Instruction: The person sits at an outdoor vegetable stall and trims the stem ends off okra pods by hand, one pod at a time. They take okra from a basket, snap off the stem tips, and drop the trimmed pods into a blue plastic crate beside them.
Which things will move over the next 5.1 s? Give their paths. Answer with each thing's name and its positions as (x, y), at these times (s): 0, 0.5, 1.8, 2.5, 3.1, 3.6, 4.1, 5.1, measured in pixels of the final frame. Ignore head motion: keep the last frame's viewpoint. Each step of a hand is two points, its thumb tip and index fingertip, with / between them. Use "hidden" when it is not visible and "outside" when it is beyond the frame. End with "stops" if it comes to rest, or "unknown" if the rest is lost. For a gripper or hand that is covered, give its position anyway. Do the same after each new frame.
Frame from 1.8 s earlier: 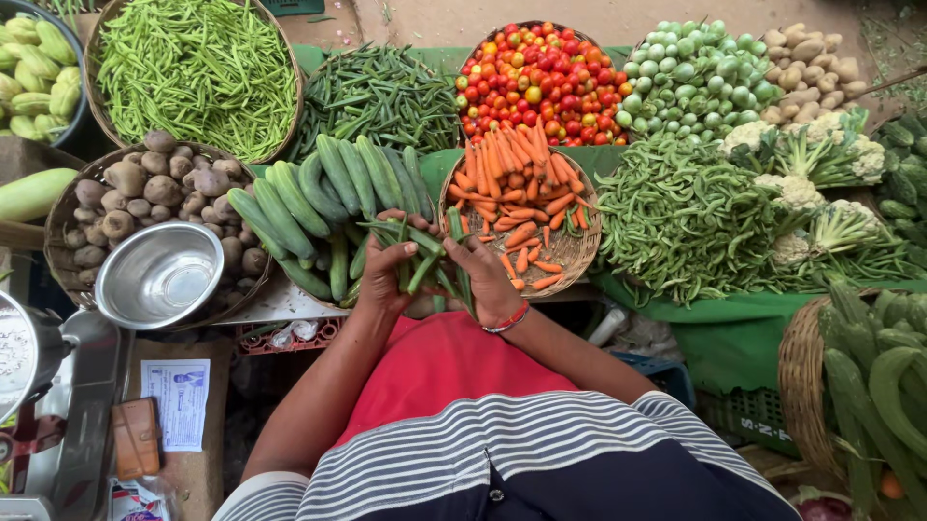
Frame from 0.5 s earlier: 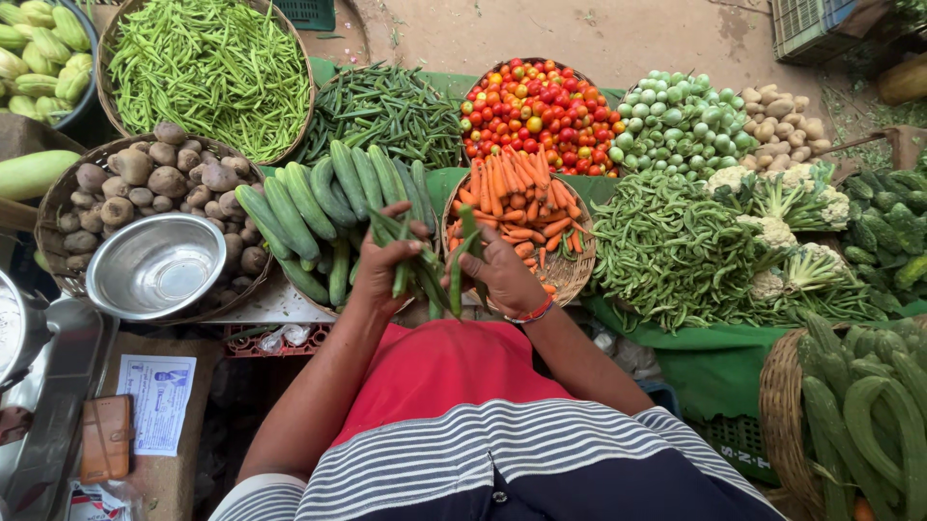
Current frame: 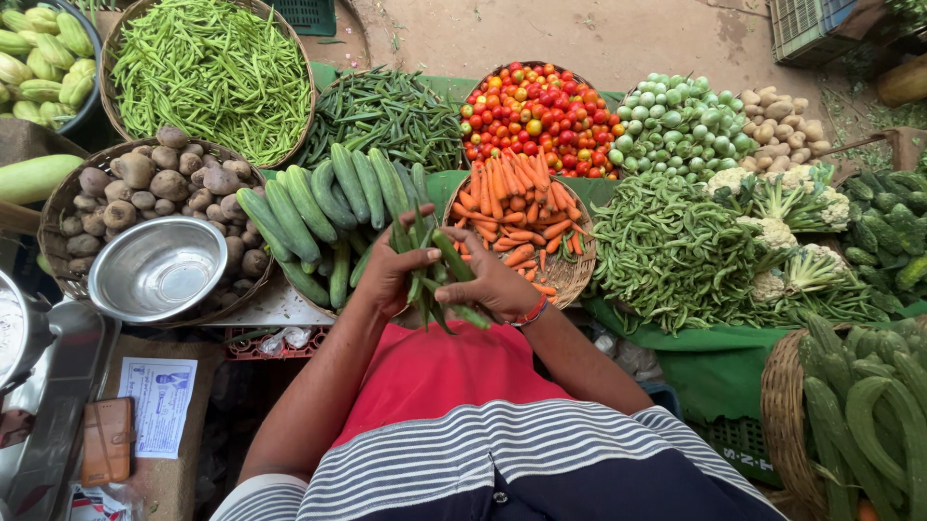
bunch of green okra pods: (417, 268) (391, 249) (385, 258) (424, 269) (446, 267) (395, 233) (346, 153) hidden
single green okra pod: (456, 266) (464, 303) (475, 283) (471, 282) (494, 281) (510, 280) (536, 298) (439, 277)
left hand: (435, 257)/(430, 209) (392, 230)/(372, 193) (376, 232)/(364, 204) (426, 258)/(414, 219) (465, 271)/(452, 235) (413, 209)/(394, 193) (314, 136)/(313, 139) (429, 304)/(442, 299)
right hand: (441, 295)/(440, 231) (464, 297)/(441, 263) (462, 271)/(460, 264) (446, 283)/(437, 266) (460, 272)/(469, 248) (496, 278)/(491, 273) (525, 304)/(522, 291) (444, 274)/(431, 267)

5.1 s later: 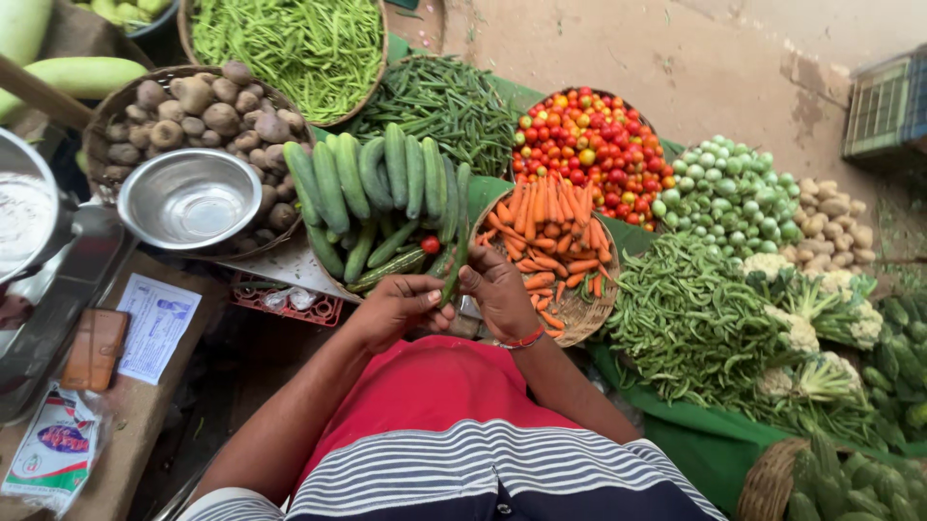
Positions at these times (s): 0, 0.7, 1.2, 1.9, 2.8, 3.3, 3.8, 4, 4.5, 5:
slender dark green okra pod: hidden hidden hidden hidden hidden hidden (590, 435) (586, 420) (513, 344) (453, 291)
curved green okra pod: hidden hidden hidden hidden hidden hidden (587, 457) (598, 451) (560, 381) (537, 297)
left hand: (436, 293)/(450, 292) (395, 282)/(401, 271) (436, 279)/(440, 268) (538, 371)/(541, 369) (524, 402)/(525, 396) (526, 422)/(526, 411) (585, 464)/(590, 453) (587, 426)/(592, 423) (519, 348)/(519, 348) (450, 293)/(471, 283)
right hand: (461, 269)/(450, 257) (448, 278)/(440, 262) (522, 308)/(526, 278) (597, 515)/(615, 508) (579, 460)/(585, 448) (553, 455)/(566, 447) (572, 470)/(590, 455) (598, 459)/(593, 436) (563, 404)/(551, 381) (540, 318)/(539, 295)

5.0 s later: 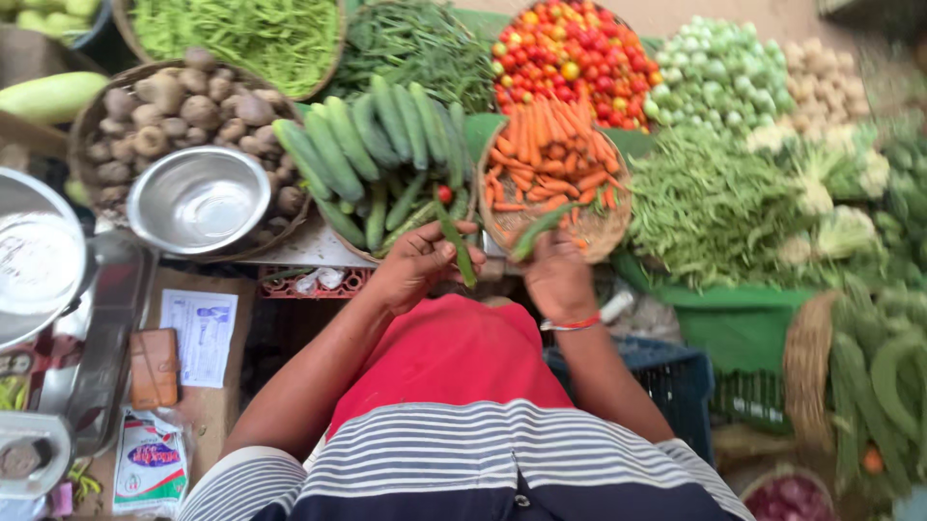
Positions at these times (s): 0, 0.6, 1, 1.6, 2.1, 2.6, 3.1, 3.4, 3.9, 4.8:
slender dark green okra pod: (455, 243) (412, 201) (424, 209) hidden hidden hidden hidden hidden hidden hidden
left hand: (453, 245)/(471, 230) (413, 203)/(416, 194) (409, 229)/(406, 219) (402, 260)/(403, 253) (458, 241)/(462, 237) (526, 273)/(532, 270) (536, 311)/(536, 308) (517, 326)/(515, 322) (489, 314)/(488, 309) (534, 325)/(532, 321)
right hand: (546, 249)/(540, 227) (420, 216)/(417, 155) (443, 201)/(431, 189) (446, 154)/(445, 143) (589, 254)/(593, 237) (709, 401)/(708, 395) (583, 371)/(616, 374) (575, 352)/(606, 360) (554, 341)/(585, 355) (559, 345)/(595, 351)

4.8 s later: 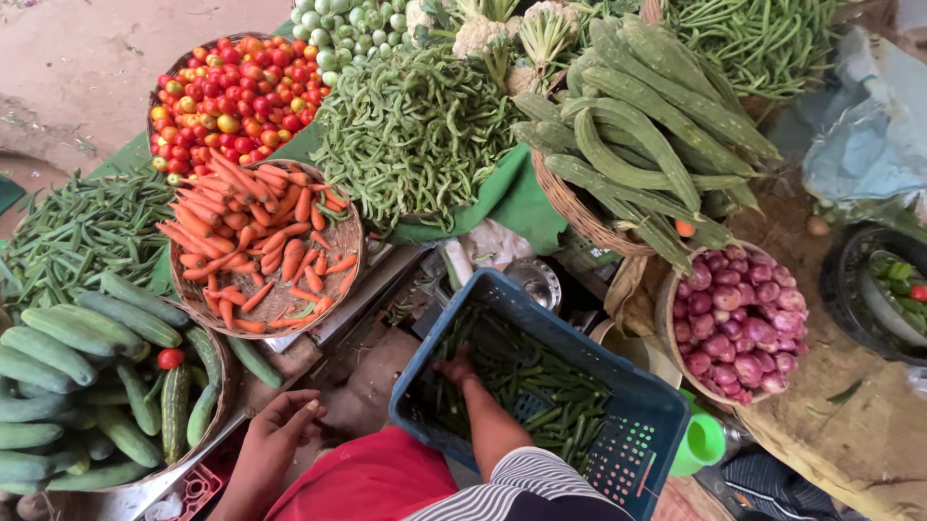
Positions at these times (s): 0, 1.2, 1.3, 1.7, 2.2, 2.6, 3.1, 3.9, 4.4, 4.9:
bunch of green okra pods: hidden (307, 367) (276, 375) (207, 352) (72, 318) (89, 260) (120, 336) (93, 400) (119, 399) (104, 396)
left hand: (311, 408)/(318, 398) (271, 437)/(288, 403) (249, 439)/(268, 410) (179, 443)/(183, 421) (118, 426)/(129, 393) (101, 410)/(125, 379) (81, 414)/(83, 396) (87, 410)/(82, 388) (80, 430)/(65, 390) (103, 400)/(97, 380)
right hand: (418, 354)/(463, 321) (297, 370)/(300, 305) (267, 375)/(268, 319) (189, 359)/(202, 326) (46, 335)/(53, 322) (72, 277)/(82, 266) (129, 359)/(99, 313) (117, 392)/(110, 387) (162, 373)/(170, 382) (124, 375)/(125, 359)

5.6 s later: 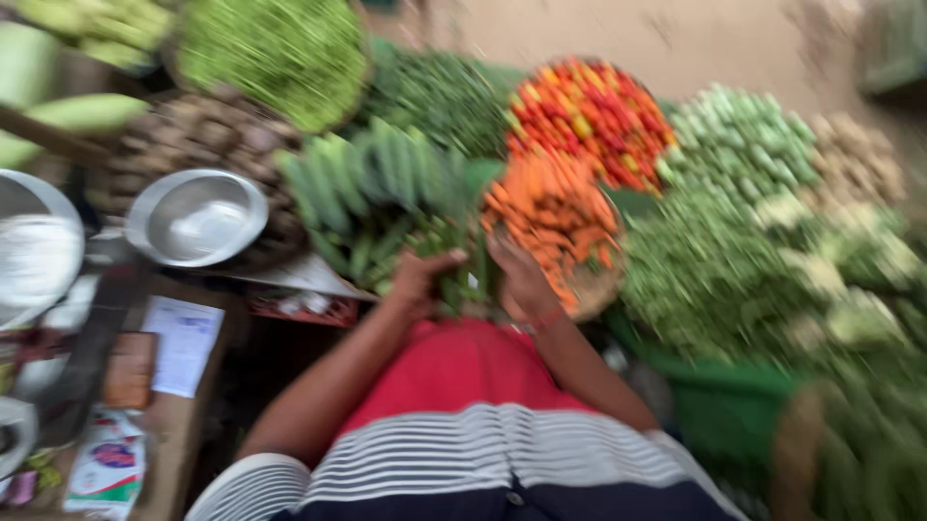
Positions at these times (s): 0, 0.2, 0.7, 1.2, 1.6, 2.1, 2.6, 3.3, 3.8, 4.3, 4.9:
bunch of green okra pods: (453, 263) (460, 264) (457, 268) (450, 240) (447, 140) hidden hidden hidden hidden hidden hidden
left hand: (463, 257)/(457, 231) (451, 257)/(456, 238) (432, 224)/(461, 234) (428, 239)/(416, 224) (340, 325)/(340, 318) (328, 353)/(322, 343) (422, 286)/(424, 276) (518, 369)/(523, 366) (517, 416)/(518, 403) (526, 427)/(527, 411) (538, 430)/(538, 414)
right hand: (496, 243)/(480, 228) (509, 234)/(475, 236) (459, 257)/(452, 235) (455, 238)/(444, 211) (435, 118)/(443, 107) (429, 114)/(430, 105) (520, 286)/(521, 277) outside (577, 461)/(610, 487) (557, 455)/(563, 447) (505, 480)/(523, 434)

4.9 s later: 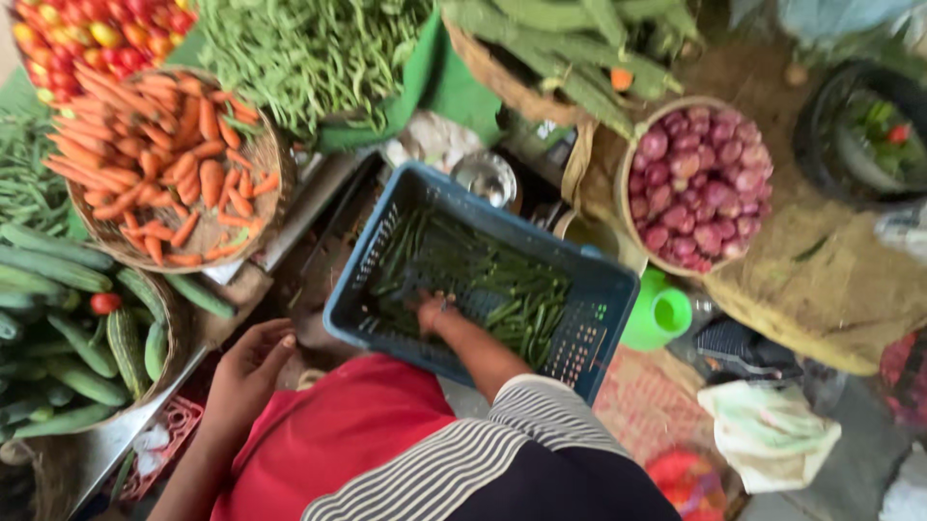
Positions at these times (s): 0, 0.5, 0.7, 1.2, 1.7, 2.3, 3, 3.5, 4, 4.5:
bunch of green okra pods: hidden hidden hidden hidden (452, 288) (444, 271) (258, 298) (52, 355) outside outside
left hand: (291, 341)/(291, 325) (283, 334)/(283, 318) (288, 333)/(289, 317) (289, 331)/(291, 315) (325, 330)/(329, 314) (428, 293)/(430, 260) (269, 323)/(259, 294) (90, 383)/(46, 341) outside outside
right hand: (420, 345)/(398, 302) (418, 340)/(386, 285) (419, 339)/(396, 278) (417, 340)/(400, 289) (433, 287)/(442, 248) (442, 265)/(465, 222) (257, 285)/(257, 252) (41, 320)/(34, 317) outside outside

